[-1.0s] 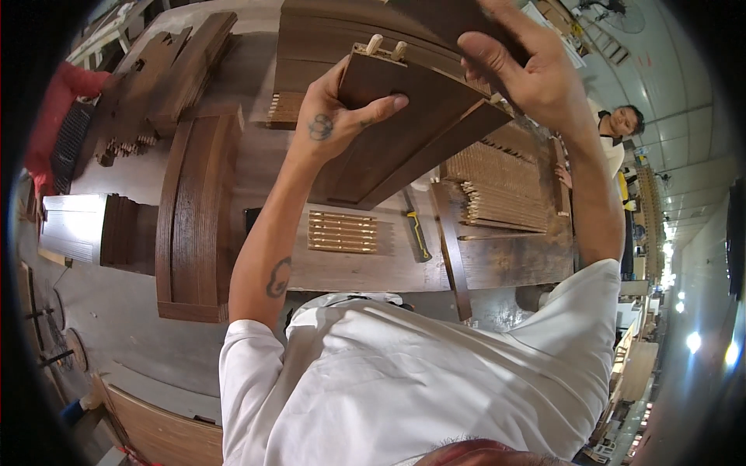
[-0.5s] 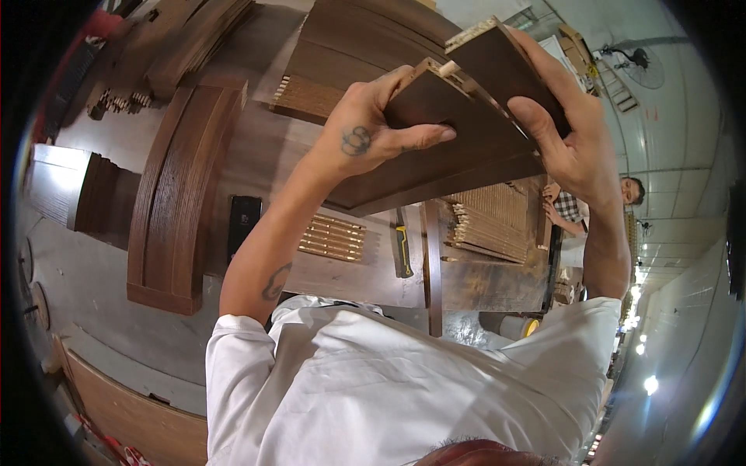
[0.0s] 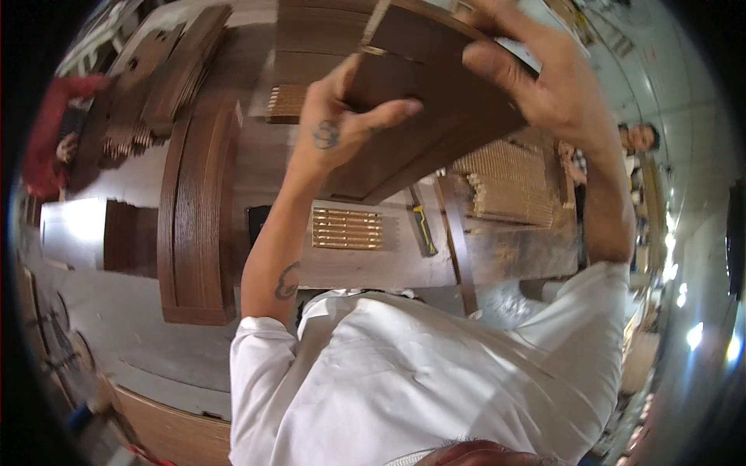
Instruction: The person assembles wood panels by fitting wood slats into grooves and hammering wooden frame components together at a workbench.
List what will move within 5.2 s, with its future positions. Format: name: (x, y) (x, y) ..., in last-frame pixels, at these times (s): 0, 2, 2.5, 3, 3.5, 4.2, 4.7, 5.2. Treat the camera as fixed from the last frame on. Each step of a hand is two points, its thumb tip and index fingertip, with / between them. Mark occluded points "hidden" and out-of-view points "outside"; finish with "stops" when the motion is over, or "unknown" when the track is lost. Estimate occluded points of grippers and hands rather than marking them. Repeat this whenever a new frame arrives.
dark wooden framed door panel: (414, 128) (430, 145) (422, 136) (439, 135) (381, 107) (380, 207) (419, 230) (260, 160)
short dark wooden rail: (437, 41) (484, 84) (471, 67) (475, 65) (420, 14) hidden hidden hidden
hammer with yellow and black handle: (420, 217) hidden hidden hidden (587, 138) (427, 246) stops
left hand: (413, 109)/(400, 72) (422, 106)/(416, 86) (433, 102)/(424, 83) (429, 96)/(418, 76) (364, 142)/(357, 129) outside (504, 261)/(439, 171) (257, 364)/(243, 336)

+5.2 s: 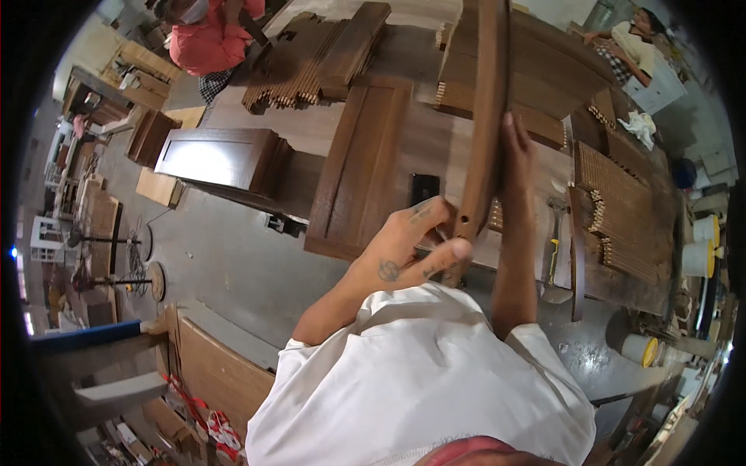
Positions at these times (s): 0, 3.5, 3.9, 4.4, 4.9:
left hand: (467, 248)/(449, 231) (472, 199)/(463, 197) (482, 197)/(472, 188) (474, 200)/(461, 188) (430, 160)/(434, 167)

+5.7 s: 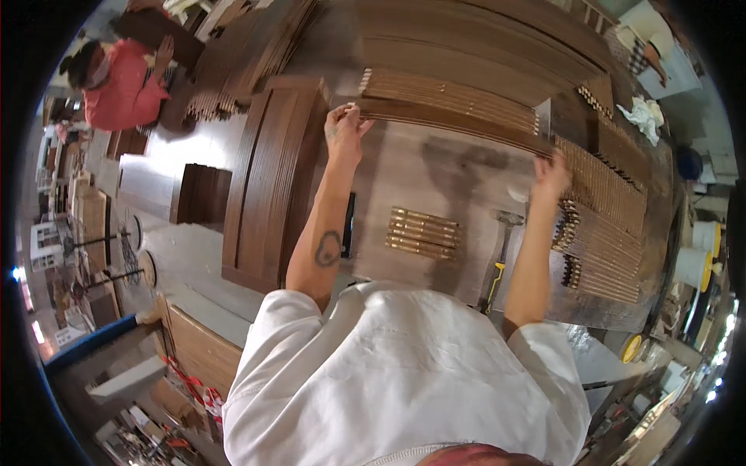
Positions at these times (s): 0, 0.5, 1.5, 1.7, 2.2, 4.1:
long doweled wooden stile: (455, 122) (534, 230) (431, 188) (389, 208) (441, 186) (455, 128)
short grooved wooden rail: hidden (428, 218) (428, 218) (428, 218) (435, 210) (437, 191)
left hand: (356, 108)/(353, 104) (405, 249)/(388, 196) (410, 248)/(388, 193) (410, 249)/(387, 192) (392, 261)/(367, 216) (344, 205)/(359, 195)
right hand: (559, 155)/(558, 152) (692, 267)/(664, 195) (546, 120)/(484, 79) (473, 167)/(429, 107) unknown

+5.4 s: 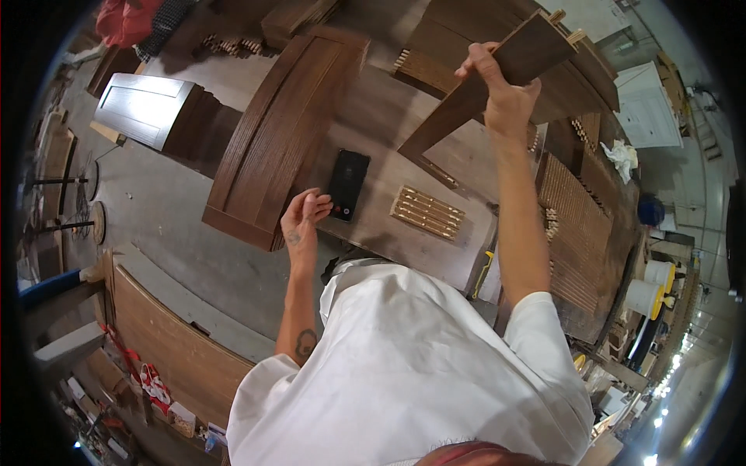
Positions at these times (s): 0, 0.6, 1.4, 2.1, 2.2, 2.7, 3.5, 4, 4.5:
long doweled wooden stile: (472, 96) (534, 126) (461, 84) (519, 109) (514, 108) (498, 80) (513, 73) (508, 94) (536, 114)
short grooved wooden rail: (431, 171) (436, 203) (413, 160) (436, 172) (433, 171) (426, 160) (426, 156) (439, 166) (448, 173)
thin dark wooden panel board: hidden hidden hidden hidden hidden hidden (555, 43) (599, 139) (533, 137)
long dark wooden slat: (515, 261) (515, 261) (515, 261) (517, 259) (516, 254) (525, 226) (526, 239) stops
left hand: (312, 196)/(319, 191) (412, 158)/(420, 147) (417, 124)/(381, 53) (564, 70)/(558, 29) (559, 75)/(553, 26) (548, 25)/outside (532, 24)/outside (575, 55)/(550, 29) (592, 86)/(568, 59)
right hand: (476, 49)/(476, 45) (674, 94)/(665, 93) (436, 104)/(435, 105) (508, 272)/(524, 272) (503, 267)/(520, 263) (508, 234)/(520, 233) (574, 59)/(586, 53) (576, 162)/(581, 156) (490, 171)/(493, 163)

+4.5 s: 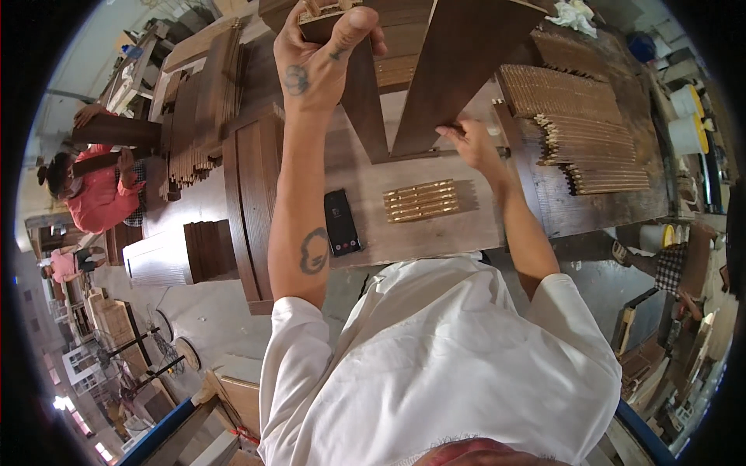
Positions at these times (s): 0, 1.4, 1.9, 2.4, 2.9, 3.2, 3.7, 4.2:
hammer with yellow and black handle: (502, 197) (502, 197) (502, 197) (502, 197) (502, 197) (499, 195) (489, 169) (489, 169)
long doweled wooden stile: (359, 93) (355, 103) (355, 115) (365, 110) (367, 95) (364, 97) (364, 104) (367, 108)
short grooved wooden rail: (415, 155) (404, 161) (401, 166) (413, 160) (431, 157) (425, 158) stops
thin dark wooden panel board: (457, 70) (405, 82) (397, 85) (412, 78) (412, 70) (409, 69) (410, 78) (409, 81)
left hand: (370, 16)/(348, 11) (403, 49)/(354, 28) outside/(356, 1) outside/(343, 9) outside outside/(309, 8) outside/(326, 4) outside/(337, 10)
right hand: (441, 131)/(442, 121) outside outside (445, 134)/(452, 115) (489, 167)/(497, 145) (486, 176)/(497, 157) (457, 173)/(455, 166) (455, 173)/(456, 169)

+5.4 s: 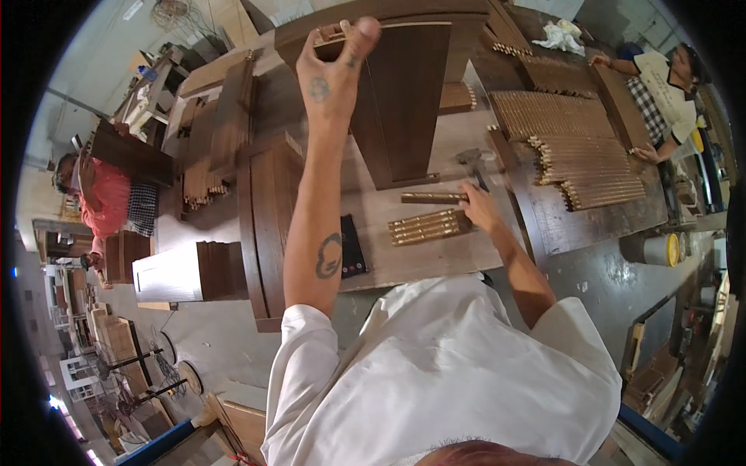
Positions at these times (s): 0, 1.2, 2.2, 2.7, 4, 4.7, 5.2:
long doweled wooden stile: (364, 122) (336, 105) (350, 132) (343, 133) (337, 133) (312, 69) (318, 118)
short grooved wooden rail: (415, 181) (421, 119) (418, 178) (407, 183) (393, 171) (388, 179) (408, 178)
thin dark wooden panel board: (408, 99) (380, 102) (391, 106) (387, 106) (379, 105) (374, 93) (411, 145)
long doweled wooden stile: hidden (401, 128) (466, 85) (505, 101) (439, 106) (424, 107) (428, 126)
left hand: (371, 25)/(348, 35) (301, 67)/(308, 66) (313, 47)/(319, 59) (314, 75)/(279, 44) (301, 74)/(298, 61) (412, 54)/(323, 10) (459, 62)/(365, 34)
right hand: (462, 201)/(462, 189) (468, 123)/(477, 102) (500, 50)/(501, 38) (556, 25)/(554, 22) (438, 49)/(440, 43) (390, 68)/(410, 35) (404, 131)/(430, 80)

